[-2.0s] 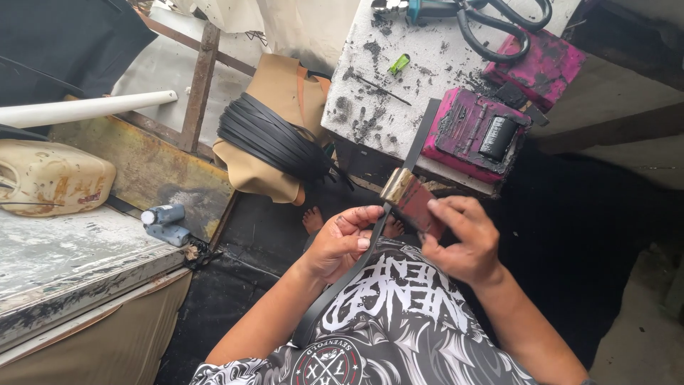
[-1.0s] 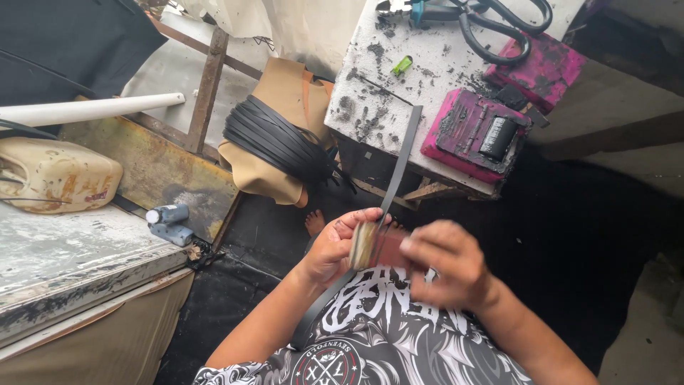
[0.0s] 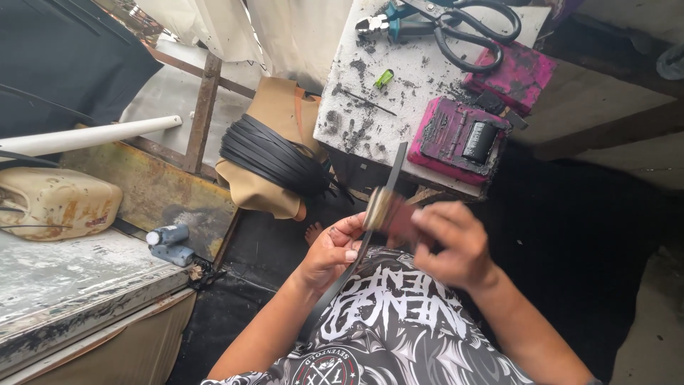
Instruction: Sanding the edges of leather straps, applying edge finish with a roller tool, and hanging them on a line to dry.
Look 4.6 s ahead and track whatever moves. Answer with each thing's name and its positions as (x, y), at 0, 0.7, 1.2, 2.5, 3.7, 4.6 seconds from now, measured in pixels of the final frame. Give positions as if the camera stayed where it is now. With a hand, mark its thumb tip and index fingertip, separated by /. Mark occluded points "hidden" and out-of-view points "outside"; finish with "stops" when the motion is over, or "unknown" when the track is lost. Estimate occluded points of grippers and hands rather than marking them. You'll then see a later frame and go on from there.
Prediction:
reddish-brown sanding block: (398, 216) (401, 213) (387, 231) (378, 264) (412, 212) (477, 67)
long black leather strap: (347, 274) (346, 277) (331, 284) (316, 288) (334, 289) (328, 273)
left hand: (359, 256)/(370, 216) (367, 245)/(376, 212) (357, 251)/(371, 209) (356, 259)/(373, 220) (352, 267)/(371, 229) (334, 260)/(347, 212)
right hand: (417, 246)/(412, 223) (413, 250)/(410, 229) (409, 258)/(404, 235) (408, 268)/(401, 250) (423, 249)/(420, 227) (493, 112)/(499, 77)

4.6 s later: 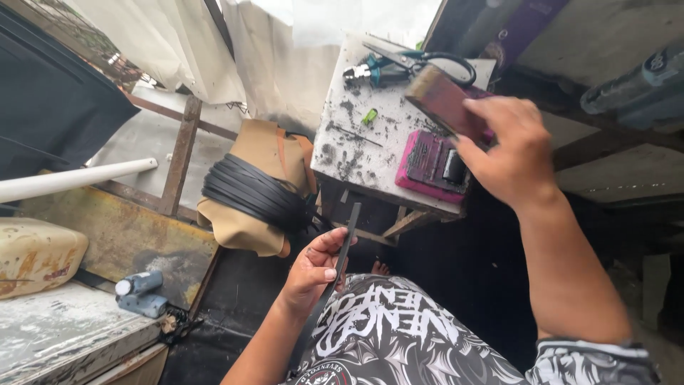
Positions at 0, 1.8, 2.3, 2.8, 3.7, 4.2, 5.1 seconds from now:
reddish-brown sanding block: (445, 103) (377, 104) stops
long black leather strap: (329, 291) (396, 210) (481, 141) (534, 104) (491, 154) (497, 148) (393, 146)
left hand: (334, 277)/(343, 232) (207, 128)/(195, 121) (229, 111)/(224, 116) (349, 157)/(360, 107) (454, 160)/(468, 143) (420, 136)/(432, 130) (343, 130)/(343, 127)

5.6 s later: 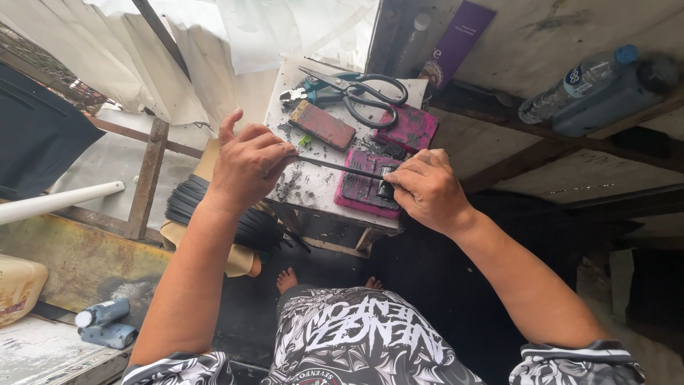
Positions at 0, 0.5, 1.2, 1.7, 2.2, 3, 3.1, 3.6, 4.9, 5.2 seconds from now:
long black leather strap: (342, 168) (388, 180) (432, 192) (440, 194) (383, 176) (392, 183) (405, 186) (448, 194) (366, 177) (412, 188)
left hand: (294, 155)/(294, 153) (338, 165)/(338, 165) (376, 181)/(380, 179) (386, 181)/(388, 180) (353, 172)/(358, 165) (341, 168)/(343, 166) (352, 171)/(356, 170) (398, 182)/(398, 178) (312, 161)/(313, 159) (352, 172)/(353, 172)
right hand: (395, 179)/(389, 181) (442, 191)/(436, 194) (488, 205)/(481, 207) (487, 209)/(484, 196) (418, 185)/(411, 183) (450, 196)/(440, 196) (465, 200)/(455, 200) (500, 207)/(493, 200) (430, 192)/(419, 188) (480, 206)/(467, 203)

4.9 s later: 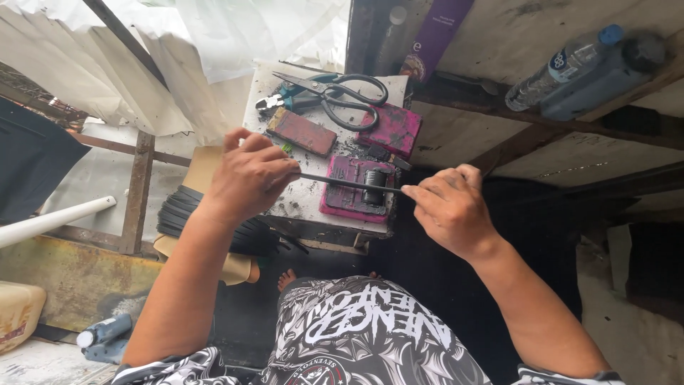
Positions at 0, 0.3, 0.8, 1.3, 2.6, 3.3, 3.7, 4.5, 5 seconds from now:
long black leather strap: (353, 184) (401, 193) (439, 199) (428, 195) (376, 186) (443, 198) (443, 196) (349, 180) (349, 185)
left hand: (296, 172)/(296, 170) (338, 181)/(339, 180) (384, 182)/(382, 180) (405, 183)/(402, 178) (303, 173)/(306, 170) (378, 184)/(372, 182) (385, 179)/(380, 176) (279, 177)/(280, 167) (279, 174)/(276, 174)
right hand: (419, 195)/(407, 192) (471, 205)/(457, 204) (497, 210)/(488, 203) (460, 195)/(444, 190) (457, 198)/(443, 197) (517, 216)/(505, 208) (510, 208)/(491, 204) (429, 187)/(419, 184) (425, 192)/(415, 191)

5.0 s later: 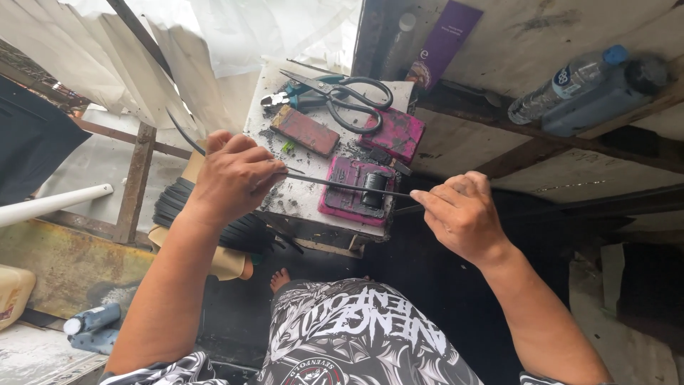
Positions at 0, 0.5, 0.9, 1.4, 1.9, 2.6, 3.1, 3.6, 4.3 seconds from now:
long black leather strap: (351, 187) (420, 203) (440, 207) (439, 201) (414, 195) (306, 167) (304, 176) (363, 188) (453, 211)
left hand: (282, 172)/(279, 172) (346, 186)/(344, 188) (372, 189)/(371, 187) (387, 177)/(385, 174) (393, 186)/(392, 181) (196, 153)/(191, 145) (203, 152)/(194, 159) (255, 160)/(252, 159) (348, 184)/(343, 183)
right hand: (426, 199)/(416, 197) (496, 220)/(484, 218) (510, 226)/(500, 222) (491, 211)/(474, 208) (439, 195)/(424, 189) (419, 186)/(401, 182) (417, 189)/(400, 188) (469, 211)/(459, 211) (562, 236)/(546, 237)

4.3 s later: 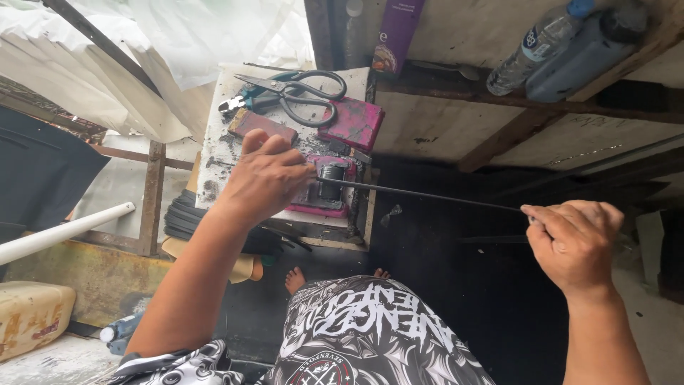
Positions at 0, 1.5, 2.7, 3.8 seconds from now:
long black leather strap: (422, 195) (581, 210) (638, 191) (345, 181)
left hand: (312, 178)/(307, 178) (435, 201)/(434, 199) (476, 211)/(474, 217) (201, 166)/(204, 164)
right hand: (544, 209)/(526, 212) outside/(683, 276) outside (487, 193)/(474, 190)

